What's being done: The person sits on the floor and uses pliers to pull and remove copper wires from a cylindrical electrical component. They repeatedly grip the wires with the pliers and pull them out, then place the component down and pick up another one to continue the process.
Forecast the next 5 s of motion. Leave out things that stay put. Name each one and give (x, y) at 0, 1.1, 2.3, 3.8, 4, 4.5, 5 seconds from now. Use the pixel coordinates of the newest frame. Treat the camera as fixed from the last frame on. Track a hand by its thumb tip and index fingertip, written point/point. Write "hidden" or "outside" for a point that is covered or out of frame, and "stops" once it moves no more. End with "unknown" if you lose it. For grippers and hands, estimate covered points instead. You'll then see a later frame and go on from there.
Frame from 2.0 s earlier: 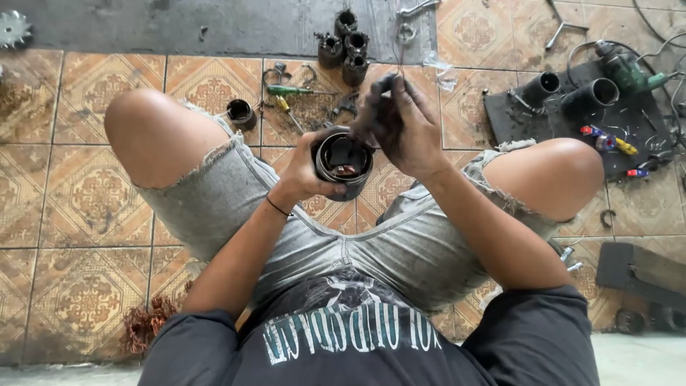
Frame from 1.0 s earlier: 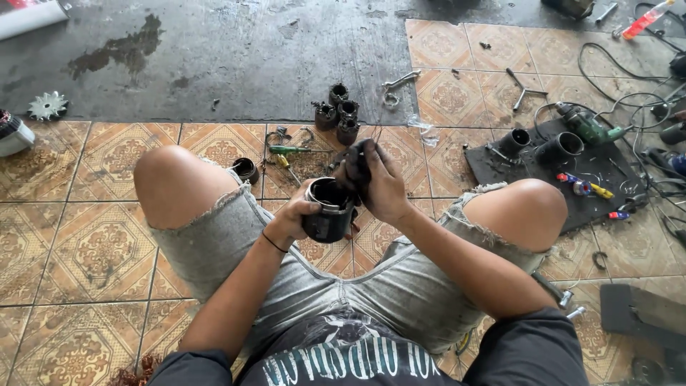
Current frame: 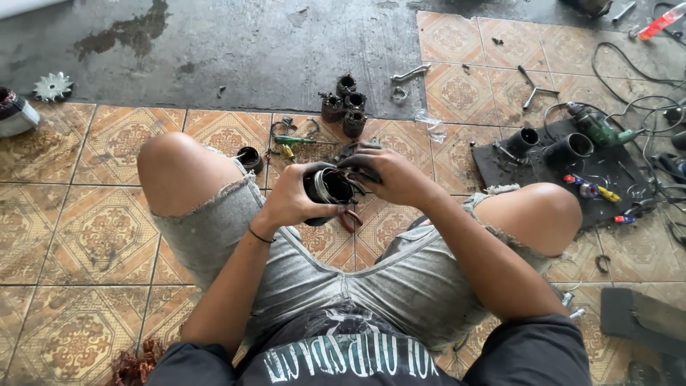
black cylindrical motor housing: (326, 193) (309, 193) (280, 161) (230, 96) (266, 107) (301, 124) (306, 130)
red-handled pliers: (349, 220) (349, 220) (349, 220) (452, 103) (363, 134) (329, 127) (331, 129)
left hand: (344, 214)/(342, 176) (325, 221)/(322, 171) (308, 166)/(283, 147) (258, 112)/(216, 74) (292, 130)/(255, 81) (317, 150)/(293, 94) (319, 158)/(302, 105)
right hand: (353, 176)/(345, 168) (338, 182)/(330, 174) (387, 145)/(386, 149) (478, 108)/(472, 119) (377, 138)/(378, 150) (335, 154)/(352, 162) (326, 165)/(338, 148)

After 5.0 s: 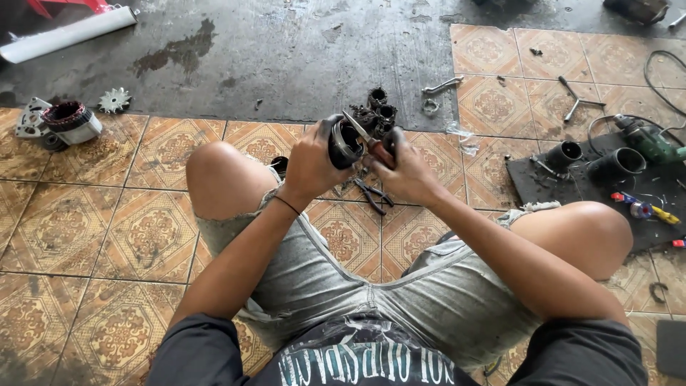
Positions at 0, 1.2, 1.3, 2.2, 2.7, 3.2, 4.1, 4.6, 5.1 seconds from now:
black cylindrical motor housing: (344, 143) (329, 165) (334, 164) (314, 138) (338, 151) (343, 163) (327, 125) (319, 124) (317, 120)
red-handled pliers: (371, 143) (381, 174) (386, 171) (420, 219) stops
thin copper wire strand: hidden (342, 157) (348, 154) (347, 148) (347, 145) (338, 117) (321, 61) hidden hidden
left hand: (355, 170)/(341, 119) (340, 194)/(338, 146) (344, 193)/(341, 145) (338, 164)/(320, 134) (352, 177)/(340, 135) (362, 185)/(355, 149) (328, 107)/(317, 113) (314, 108)/(305, 100) (304, 103)/(299, 96)
right hand: (363, 177)/(375, 160) (393, 202)/(401, 190) (398, 203)/(401, 187) (398, 172)/(410, 170) (361, 155)/(357, 153) (358, 156)/(358, 156) (330, 155)/(334, 156) (337, 156)/(329, 144) (335, 160)/(327, 153)

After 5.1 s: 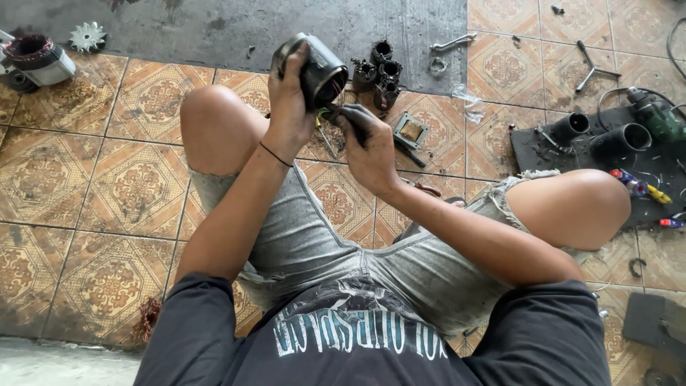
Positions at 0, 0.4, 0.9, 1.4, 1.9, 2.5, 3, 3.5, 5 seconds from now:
black cylindrical motor housing: (319, 73) (315, 76) (368, 119) (378, 143) (358, 128) (364, 152) (354, 136) (356, 142) (349, 119)
thin copper wire strand: hidden hidden (319, 26) (421, 99) (368, 45) (382, 65) (392, 79) hidden hidden
left hand: (306, 51)/(299, 42) (320, 66)/(297, 42) (383, 146)/(354, 69) (374, 171)/(390, 94) (374, 155)/(372, 111) (368, 179)/(387, 127) (364, 173)/(368, 127) (362, 179)/(375, 131) (363, 150)/(355, 95)
right hand: (338, 121)/(330, 112) (374, 99)/(365, 95) (381, 86)/(370, 91) (489, 12)/(459, 32) (372, 103)/(357, 87) (485, 23)/(485, 39) (366, 119)/(365, 105) (446, 49)/(437, 67) (366, 132)/(359, 132)

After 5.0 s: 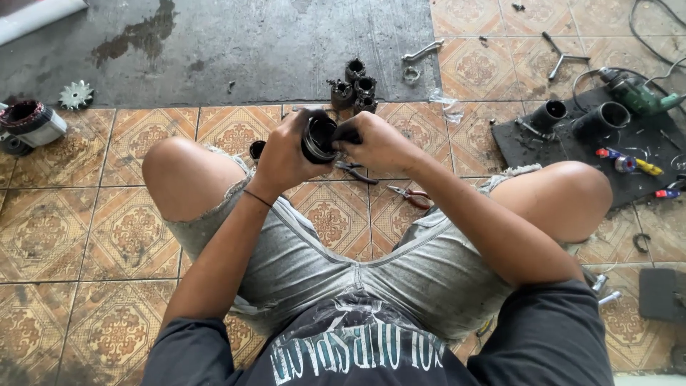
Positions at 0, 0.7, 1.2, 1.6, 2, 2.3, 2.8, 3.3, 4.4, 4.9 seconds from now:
black cylindrical motor housing: (319, 139) (278, 112) (288, 110) (274, 109) (290, 107) (310, 126) (333, 132) (342, 150) (329, 164) (321, 161)
left hand: (338, 167)/(322, 117) (266, 95)/(260, 90) (270, 90)/(273, 88) (248, 84)/(261, 89) (272, 88)/(273, 82) (333, 131)/(305, 96) (354, 158)/(320, 108) (357, 178)/(335, 120) (335, 195)/(329, 129) (330, 193)/(319, 124)
right hand: (336, 150)/(330, 151) (335, 123)/(331, 128) (298, 137)/(294, 116) (301, 143)/(295, 131) (308, 137)/(303, 132) (342, 106)/(338, 100) (349, 103)/(340, 108) (450, 22)/(472, 1) (363, 127)/(357, 126) (343, 151)/(330, 123)

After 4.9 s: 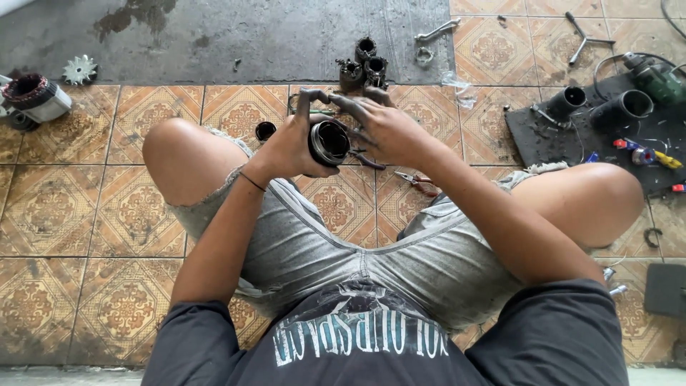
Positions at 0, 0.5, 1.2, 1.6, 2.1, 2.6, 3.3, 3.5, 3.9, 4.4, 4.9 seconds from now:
black cylindrical motor housing: (328, 143) (332, 147) (328, 144) (329, 140) (333, 143) (327, 138) (327, 124) (333, 129) (315, 113) (310, 108) (309, 109)
thin copper wire strand: hidden hidden hidden hidden hidden hidden (353, 105) (351, 102) (323, 50) (295, 32) (296, 29)
left hand: (336, 177)/(327, 104) (338, 184)/(337, 108) (335, 172)/(345, 119) (331, 165)/(344, 117) (347, 178)/(351, 119) (342, 178)/(346, 117) (348, 161)/(338, 104) (347, 162)/(342, 106) (332, 125)/(307, 72) (318, 101)/(304, 88) (326, 114)/(295, 77)
right hand: (351, 133)/(338, 103) (362, 124)/(357, 128) (354, 130)/(352, 126) (347, 133)/(358, 144) (355, 128)/(379, 153) (356, 129)/(380, 145) (361, 110)/(357, 110) (353, 108)/(348, 114) (350, 120)/(342, 108) (320, 152)/(326, 152) (313, 155)/(313, 147)

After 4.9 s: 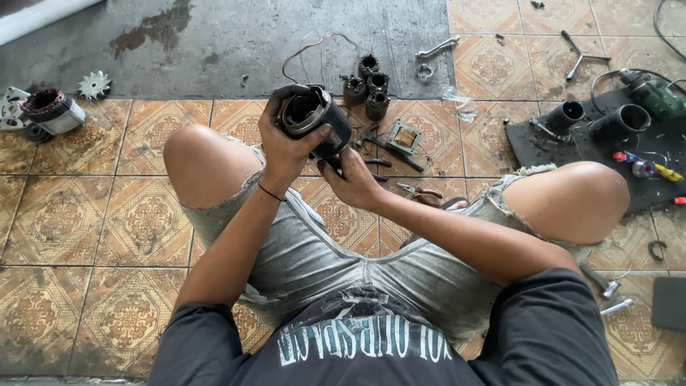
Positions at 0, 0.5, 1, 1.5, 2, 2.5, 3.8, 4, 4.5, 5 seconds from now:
black cylindrical motor housing: (316, 121) (317, 123) (312, 121) (318, 134) (320, 131) (309, 123) (331, 135) (335, 138) (343, 145) (339, 146)
thin copper wire strand: (305, 47) (308, 51) (292, 48) (297, 57) (304, 62) (293, 52) (354, 95) (365, 103) hidden hidden
left hand: (333, 126)/(304, 91) (337, 134)/(308, 78) (329, 121)/(308, 87) (334, 144)/(308, 97) (336, 136)/(311, 131) (317, 109)/(303, 113) (353, 163)/(321, 121) (357, 162)/(328, 125) (361, 174)/(334, 116) (351, 172)/(342, 116)
right hand: (318, 165)/(319, 157) (309, 167)/(315, 154) (322, 171)/(326, 134) (324, 176)/(326, 175) (320, 168)/(325, 164) (322, 166)/(326, 151) (354, 132)/(352, 118) (352, 135)/(353, 125) (485, 36)/(475, 36) (352, 135)/(352, 130)

